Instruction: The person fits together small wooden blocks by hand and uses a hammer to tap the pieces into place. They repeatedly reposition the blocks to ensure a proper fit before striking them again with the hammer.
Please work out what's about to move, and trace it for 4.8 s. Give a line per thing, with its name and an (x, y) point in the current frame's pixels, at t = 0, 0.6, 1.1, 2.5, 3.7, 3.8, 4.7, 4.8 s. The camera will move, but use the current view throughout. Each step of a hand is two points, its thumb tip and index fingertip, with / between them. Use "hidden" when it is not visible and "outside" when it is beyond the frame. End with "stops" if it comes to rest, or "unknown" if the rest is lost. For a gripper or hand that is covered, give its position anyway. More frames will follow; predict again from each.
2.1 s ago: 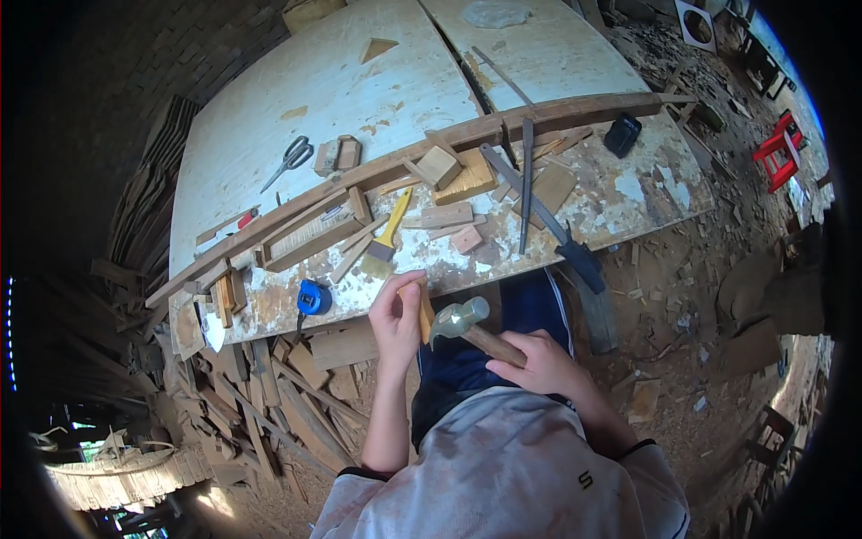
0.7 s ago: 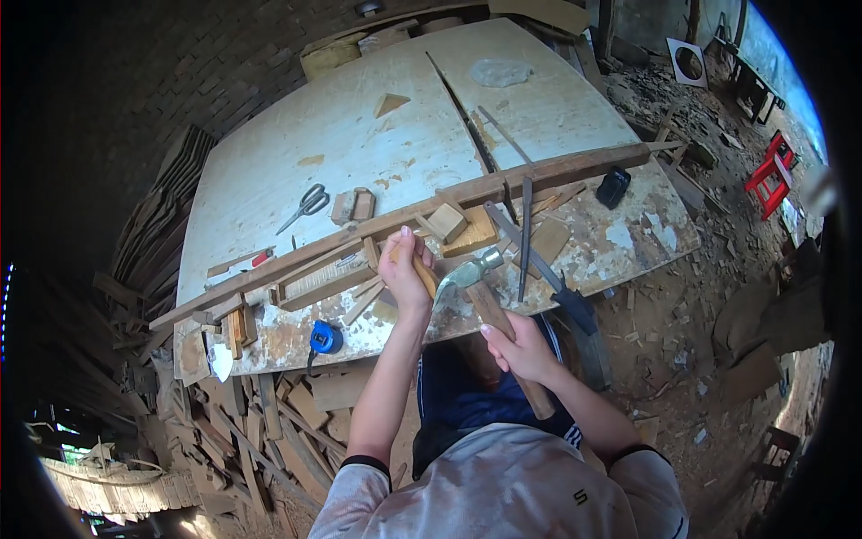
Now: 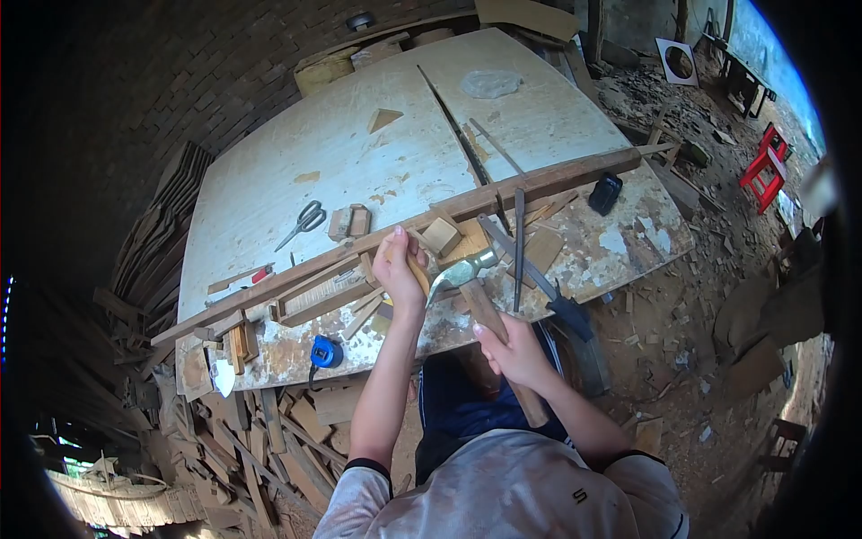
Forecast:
claw hammer with wooden handle: (470, 284) (485, 320) (482, 311) (516, 323) (507, 342) (504, 341) (504, 361) (528, 359)
oblong orange-brown wooden block: (418, 274) (444, 309) (444, 300) (409, 343) (438, 346) (442, 356) stops
left hand: (398, 228)/(410, 242) (455, 262)/(451, 290) (452, 252)/(452, 279) (401, 327)/(394, 325) (434, 349)/(435, 337) (436, 342)/(434, 337) (430, 335)/(427, 331) (430, 336)/(427, 332)
right hand: (476, 330)/(480, 338) (504, 359)/(510, 339) (511, 345)/(516, 324) (506, 366)/(507, 345) (513, 374)/(510, 346) (511, 373)/(508, 345) (503, 382)/(503, 368) (511, 391)/(514, 376)

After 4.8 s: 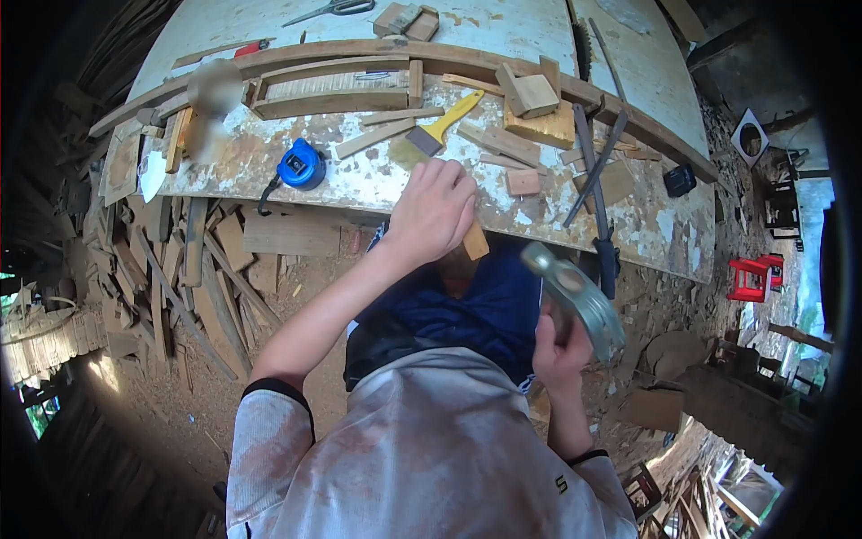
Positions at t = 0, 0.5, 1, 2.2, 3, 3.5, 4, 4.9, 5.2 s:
claw hammer with wooden handle: (572, 295) (563, 304) (525, 284) (544, 333) (514, 304) (541, 306) (528, 276) (529, 284) (517, 274)
left hand: (468, 204)/(467, 198) (473, 190)/(472, 190) (478, 188)/(487, 179) (480, 187)/(493, 165) (484, 192)/(503, 162) (488, 175)/(503, 156) stops
right hand: (535, 321)/(545, 305) (531, 326)/(541, 315) (516, 307)/(521, 297) (515, 324)/(523, 310) (509, 329)/(513, 317) (516, 326)/(528, 306) (518, 302)/(527, 283) (511, 306)/(519, 281) (513, 306)/(519, 284)

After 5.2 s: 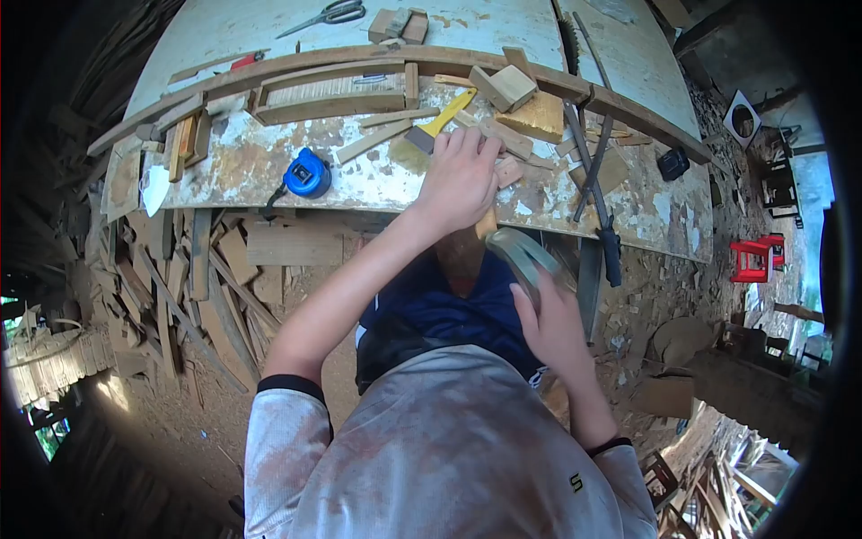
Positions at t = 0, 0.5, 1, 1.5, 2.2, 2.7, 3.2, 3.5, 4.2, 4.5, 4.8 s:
claw hammer with wooden handle: (523, 261) (566, 264) (576, 289) (603, 292) (614, 266) (589, 240) (598, 99) (609, 65) (612, 56) (612, 56) (606, 64)
oblong orange-brown wooden block: (486, 224) (489, 223) (496, 216) (508, 243) (529, 272) (528, 243) (558, 116) (560, 84) (573, 73) (579, 67) (569, 79)
left hand: (491, 171)/(496, 152) (493, 175)/(499, 161) (470, 213)/(496, 191) (513, 258)/(514, 236) (539, 296)/(533, 262) (544, 271)/(523, 237) (544, 125)/(541, 110) (564, 104)/(557, 94) (570, 96)/(559, 90) (575, 95)/(564, 86) (563, 105)/(550, 98)
right hand: (521, 293)/(525, 271) (548, 299)/(556, 276) (564, 316)/(562, 307) (580, 308)/(593, 287) (598, 289)/(607, 272) (582, 265)/(601, 244) (604, 126)/(621, 111) (622, 95)/(631, 76) (622, 79)/(633, 62) (625, 72)/(632, 58) (622, 69)/(621, 57)

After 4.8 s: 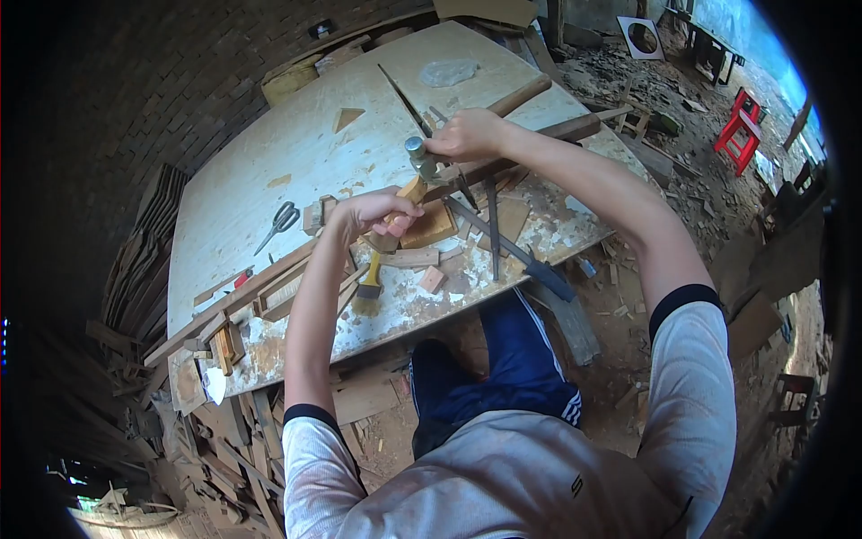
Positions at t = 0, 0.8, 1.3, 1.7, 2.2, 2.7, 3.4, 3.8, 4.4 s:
claw hammer with wooden handle: (426, 160) (431, 184) (437, 186) (453, 166) (462, 188) (461, 256) (457, 247) (455, 239) (452, 205)
oblong orange-brown wooden block: (408, 195) (404, 231) (401, 243) (403, 232) (401, 263) (409, 284) (408, 292) (403, 281) (402, 257)
left hand: (418, 215)/(404, 219) (409, 258)/(408, 248) (407, 267)/(406, 261) (431, 241)/(427, 239) (428, 275)/(422, 245) (435, 301)/(428, 269) (437, 307)/(434, 275) (428, 287)/(430, 265) (404, 239)/(425, 229)
right hand: (439, 151)/(431, 145) (445, 188)/(446, 174) (435, 200)/(447, 188) (452, 182)/(463, 167) (470, 208)/(471, 186) (470, 263)/(466, 240) (452, 268)/(467, 264) (448, 249)/(468, 263) (447, 202)/(452, 226)

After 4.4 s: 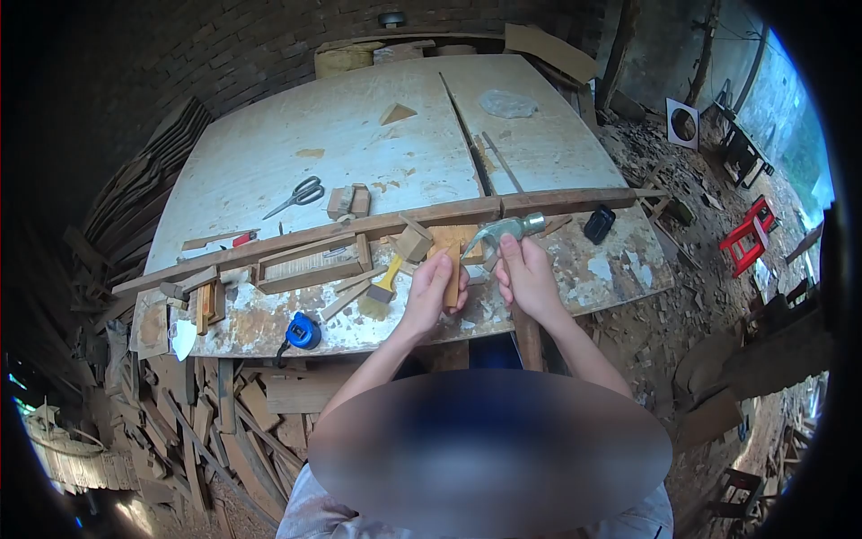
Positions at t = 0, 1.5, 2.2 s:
claw hammer with wooden handle: (506, 239) (606, 312) (575, 322)
oblong orange-brown wooden block: (451, 275) (388, 264) (397, 268)
left hand: (450, 256)/(469, 252) (390, 271)/(378, 248) (460, 323)/(469, 291)
right hand: (505, 235)/(498, 258) (623, 309)/(599, 311) (582, 318)/(562, 325)

